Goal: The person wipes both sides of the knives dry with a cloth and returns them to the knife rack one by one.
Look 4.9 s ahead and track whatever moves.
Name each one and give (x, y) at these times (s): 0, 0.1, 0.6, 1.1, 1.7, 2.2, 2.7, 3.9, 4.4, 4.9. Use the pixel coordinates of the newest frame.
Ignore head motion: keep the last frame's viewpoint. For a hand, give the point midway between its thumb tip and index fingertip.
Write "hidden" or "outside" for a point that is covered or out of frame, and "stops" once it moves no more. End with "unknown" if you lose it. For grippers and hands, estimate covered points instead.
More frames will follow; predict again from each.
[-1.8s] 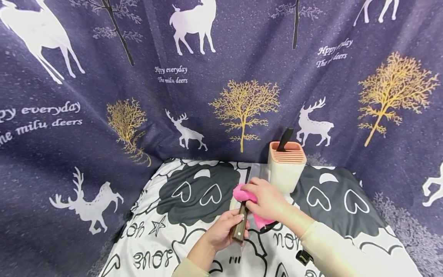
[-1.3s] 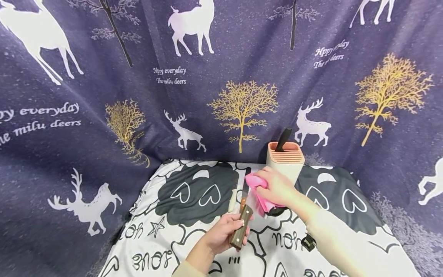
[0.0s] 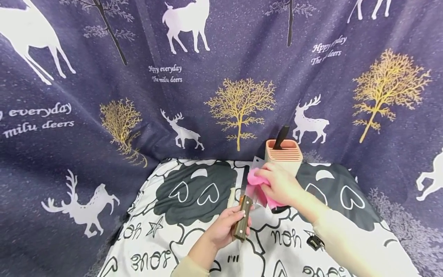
cleaver with dark wooden handle: (251, 195) (250, 195) (246, 202) (243, 199) (250, 207) (246, 197) (247, 192) (250, 196) (255, 204) (255, 205)
pink cloth: (264, 191) (263, 195) (260, 210) (255, 197) (268, 182) (277, 178) (262, 208) (264, 191) (277, 179) (286, 178)
left hand: (249, 212) (249, 210) (246, 215) (242, 216) (244, 224) (242, 213) (246, 207) (247, 212) (251, 219) (249, 220)
right hand: (258, 179) (255, 187) (246, 200) (245, 185) (257, 170) (272, 162) (248, 193) (253, 177) (266, 165) (276, 163)

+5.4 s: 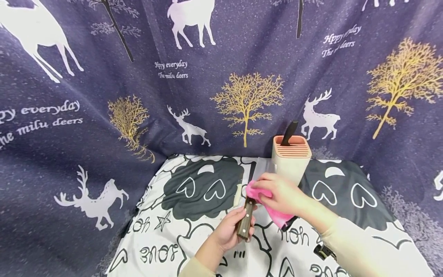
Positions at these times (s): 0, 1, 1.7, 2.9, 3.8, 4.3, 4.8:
cleaver with dark wooden handle: (253, 196) (258, 202) (257, 198) (254, 176) (251, 177) (250, 178) (247, 178)
pink cloth: (269, 206) (274, 193) (280, 177) (267, 222) (268, 206) (254, 212) (256, 229)
left hand: (252, 210) (255, 217) (250, 211) (249, 188) (245, 191) (243, 193) (241, 188)
right hand: (255, 191) (263, 178) (271, 163) (248, 207) (253, 187) (240, 197) (238, 215)

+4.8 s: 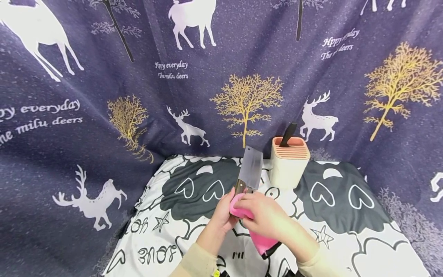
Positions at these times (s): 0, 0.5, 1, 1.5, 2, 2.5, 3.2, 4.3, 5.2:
cleaver with dark wooden handle: (246, 178) (246, 178) (250, 181) (252, 178) (251, 178) (252, 179) (244, 177) (238, 184) (245, 189)
pink cloth: (256, 229) (266, 240) (270, 196) (261, 205) (259, 216) (261, 232) (286, 245) (302, 221) (285, 178)
left hand: (241, 188) (240, 188) (246, 192) (244, 194) (244, 192) (245, 191) (238, 191) (241, 203) (242, 204)
right hand: (238, 216) (244, 225) (256, 181) (246, 192) (245, 206) (246, 222) (267, 226) (299, 201) (275, 160)

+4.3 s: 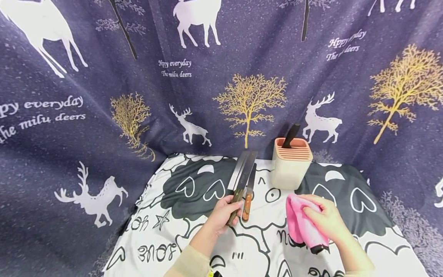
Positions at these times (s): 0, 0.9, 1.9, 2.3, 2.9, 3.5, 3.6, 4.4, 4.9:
cleaver with dark wooden handle: (239, 185) (246, 189) (250, 193) (251, 192) (253, 195) (253, 200) (251, 200) (241, 191) (249, 194)
pink cloth: (303, 223) (288, 179) (261, 203) (263, 193) (269, 182) (276, 177) (276, 176) (258, 203) (258, 209)
left hand: (242, 203) (243, 205) (250, 207) (251, 206) (253, 212) (251, 218) (249, 219) (241, 209) (249, 211)
right hand: (301, 203) (277, 161) (244, 193) (249, 183) (257, 172) (266, 164) (267, 163) (244, 190) (244, 195)

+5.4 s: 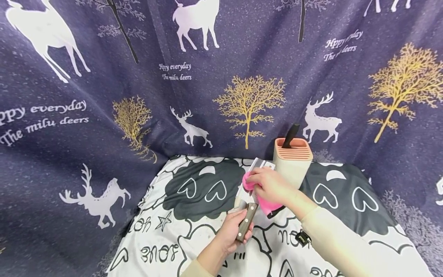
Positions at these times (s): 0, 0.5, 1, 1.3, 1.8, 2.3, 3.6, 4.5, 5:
cleaver with dark wooden handle: (252, 197) (253, 202) (246, 204) (243, 201) (244, 201) (248, 202) (248, 198) (245, 190) (245, 184)
pink cloth: (262, 196) (275, 181) (276, 184) (256, 210) (250, 214) (257, 197) (297, 175) (258, 228) (258, 237)
left hand: (251, 213) (252, 217) (247, 221) (245, 217) (246, 217) (248, 217) (247, 215) (248, 207) (246, 199)
right hand: (250, 184) (266, 170) (265, 169) (242, 196) (237, 201) (247, 184) (299, 159) (247, 211) (244, 225)

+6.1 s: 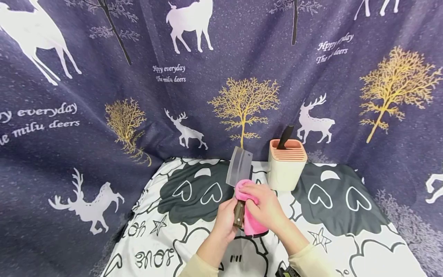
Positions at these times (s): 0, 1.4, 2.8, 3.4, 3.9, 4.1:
cleaver with dark wooden handle: (239, 182) (237, 185) (241, 188) (232, 176) (231, 166) (231, 160)
pink cloth: (251, 211) (264, 218) (258, 241) (312, 249) (329, 238) (327, 238)
left hand: (242, 199) (238, 199) (241, 207) (221, 196) (216, 182) (214, 173)
right hand: (244, 195) (252, 199) (242, 237) (294, 231) (322, 224) (320, 226)

